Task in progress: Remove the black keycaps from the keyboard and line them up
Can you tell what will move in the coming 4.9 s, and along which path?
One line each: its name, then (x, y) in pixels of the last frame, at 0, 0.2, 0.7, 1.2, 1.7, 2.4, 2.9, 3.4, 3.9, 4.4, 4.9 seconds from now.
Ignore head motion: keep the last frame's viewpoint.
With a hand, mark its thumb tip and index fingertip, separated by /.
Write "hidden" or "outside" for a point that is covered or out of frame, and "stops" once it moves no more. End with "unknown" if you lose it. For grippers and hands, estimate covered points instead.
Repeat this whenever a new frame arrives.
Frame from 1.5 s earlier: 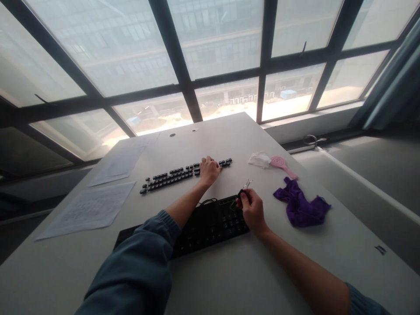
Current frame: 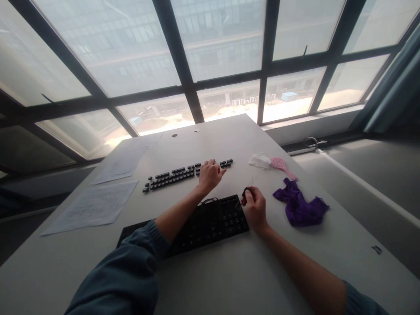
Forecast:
black binder clip: (247, 191) (251, 190) (240, 205) (237, 205) (243, 194) (239, 166) (238, 165) (242, 166) (242, 163) (238, 164) (237, 163)
tall black keycap: hidden hidden (243, 213) (241, 213) (241, 202) (237, 172) (233, 168) (238, 169) (238, 167) (233, 165) (233, 163)
left hand: (226, 169)/(219, 175) (226, 193)/(223, 196) (237, 240)/(240, 224) (236, 241)/(239, 225) (234, 240)/(239, 228) (234, 238)/(239, 224) stops
right hand: (247, 191)/(245, 192) (250, 190)/(249, 192) (236, 206)/(243, 212) (236, 208)/(243, 214) (236, 194)/(243, 201) (234, 167)/(242, 171) (234, 169)/(237, 166) (241, 167)/(244, 170) (237, 170)/(242, 170) (235, 168)/(237, 166) (234, 167)/(236, 166)

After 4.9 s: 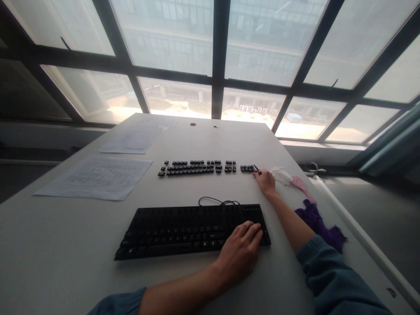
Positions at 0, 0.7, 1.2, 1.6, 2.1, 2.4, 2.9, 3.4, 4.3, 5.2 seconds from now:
black binder clip: (258, 171) (267, 172) (283, 176) (234, 187) (160, 213) (156, 216) (161, 214) stops
wide black keycap: hidden hidden hidden hidden hidden hidden (128, 251) (127, 249) (157, 181) (157, 182)
left hand: (257, 247)/(264, 232) (259, 249)/(267, 233) (173, 218)/(180, 208) (123, 231)/(130, 223) (125, 242)/(132, 235) (133, 253)/(138, 246) (133, 247)/(138, 246) (132, 245)/(138, 242) (157, 183)/(158, 180) (158, 183)/(157, 179)
right hand: (254, 174)/(256, 173) (263, 176)/(264, 171) (282, 180)/(277, 173) (232, 190)/(227, 186) (155, 221)/(149, 219) (149, 224)/(146, 222) (153, 223)/(149, 221) (154, 223)/(149, 223) (156, 220)/(151, 221) (155, 220)/(151, 220)

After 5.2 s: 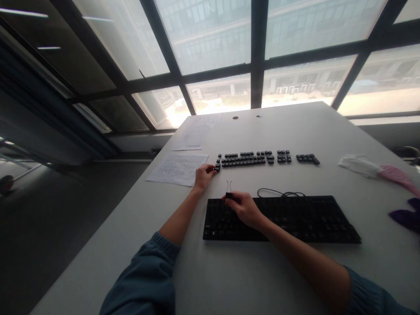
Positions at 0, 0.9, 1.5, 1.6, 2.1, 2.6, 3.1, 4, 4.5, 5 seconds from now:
black binder clip: (229, 194) (225, 200) (225, 199) (222, 201) (215, 215) (217, 215) (217, 217) (220, 210) (223, 205) (228, 197)
small black keycap: hidden hidden hidden hidden hidden hidden hidden (216, 216) (218, 212) (214, 182)
left hand: (217, 171)/(215, 167) (211, 215)/(213, 214) (212, 215)/(214, 215) (212, 214)/(214, 215) (211, 214)/(214, 215) (220, 226)/(218, 217) (219, 223)/(218, 219) (220, 222)/(219, 215) (221, 220)/(218, 209) (215, 184)/(215, 180)
right hand: (226, 200)/(222, 201) (223, 205)/(217, 205) (223, 205)/(218, 205) (220, 207)/(217, 211) (215, 221)/(213, 227) (217, 219)/(216, 226) (217, 220)/(214, 226) (219, 215)/(216, 218) (222, 208)/(221, 214) (225, 202)/(224, 207)

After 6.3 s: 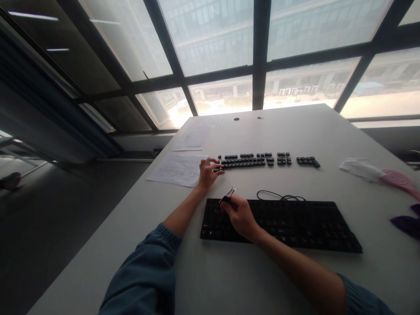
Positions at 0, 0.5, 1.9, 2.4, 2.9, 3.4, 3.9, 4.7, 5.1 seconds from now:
black binder clip: (227, 199) (225, 203) (229, 204) (225, 210) (231, 201) (231, 198) stops
small black keycap: hidden hidden hidden (221, 218) (223, 211) (223, 170) stops
left hand: (223, 171)/(222, 167) (209, 191)/(210, 191) (220, 221)/(222, 218) (225, 225)/(222, 215) (223, 219)/(223, 215) (226, 172)/(226, 168) (227, 172)/(227, 170) (225, 169)/(223, 164) (213, 185)/(217, 183)
right hand: (223, 204)/(221, 206) (222, 207)/(219, 209) (226, 212)/(226, 219) (223, 213)/(221, 219) (227, 205)/(227, 212) (229, 203)/(227, 210) (228, 203)/(228, 210) (227, 203)/(226, 207) (231, 204)/(230, 210)

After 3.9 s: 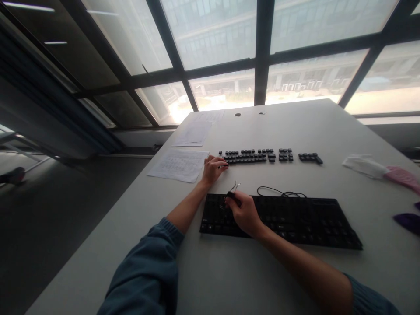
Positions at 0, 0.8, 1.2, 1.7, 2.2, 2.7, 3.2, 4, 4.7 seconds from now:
black binder clip: (231, 193) (231, 193) (234, 193) (223, 206) (226, 207) (231, 203) (235, 196) stops
small black keycap: hidden hidden hidden hidden hidden (227, 211) (228, 207) (230, 164) (229, 166)
left hand: (227, 167)/(227, 166) (225, 165)/(224, 160) (213, 180)/(217, 179) (219, 201)/(224, 200) (228, 222)/(224, 218) (228, 214)/(226, 213) (228, 214)/(231, 212) (233, 167)/(232, 165) (230, 168)/(231, 165)
right hand: (228, 199)/(228, 205) (227, 199)/(226, 203) (231, 199)/(230, 205) (224, 214)/(222, 221) (227, 212)/(224, 218) (230, 208)/(230, 216) (232, 201)/(233, 209) (234, 197)/(234, 205) (233, 198)/(232, 205)

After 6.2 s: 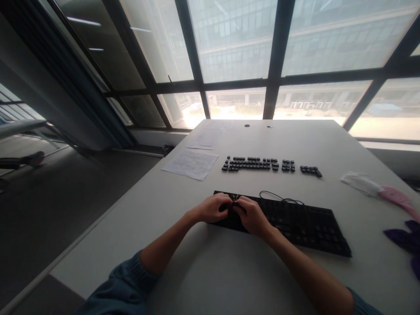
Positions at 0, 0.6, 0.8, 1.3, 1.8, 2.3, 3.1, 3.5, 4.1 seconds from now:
black binder clip: (235, 200) (237, 200) (237, 200) (241, 198) (247, 192) (247, 191) (246, 191) (249, 190) (246, 196)
small black keycap: hidden hidden hidden (237, 204) (239, 198) (241, 166) stops
left hand: (228, 210)/(232, 209) (237, 214)/(236, 211) (238, 213)/(236, 211) (238, 209)/(237, 204) (237, 203)/(236, 198) (241, 168)/(242, 166) (240, 170)/(242, 168) (232, 166)/(233, 166) (234, 195)/(236, 198)
right hand: (236, 206)/(234, 212) (237, 207)/(237, 213) (238, 206)/(237, 212) (240, 201)/(239, 207) (244, 195)/(243, 202) (244, 195)/(243, 202) (244, 195)/(243, 201) (246, 193)/(243, 195) (246, 200)/(247, 209)

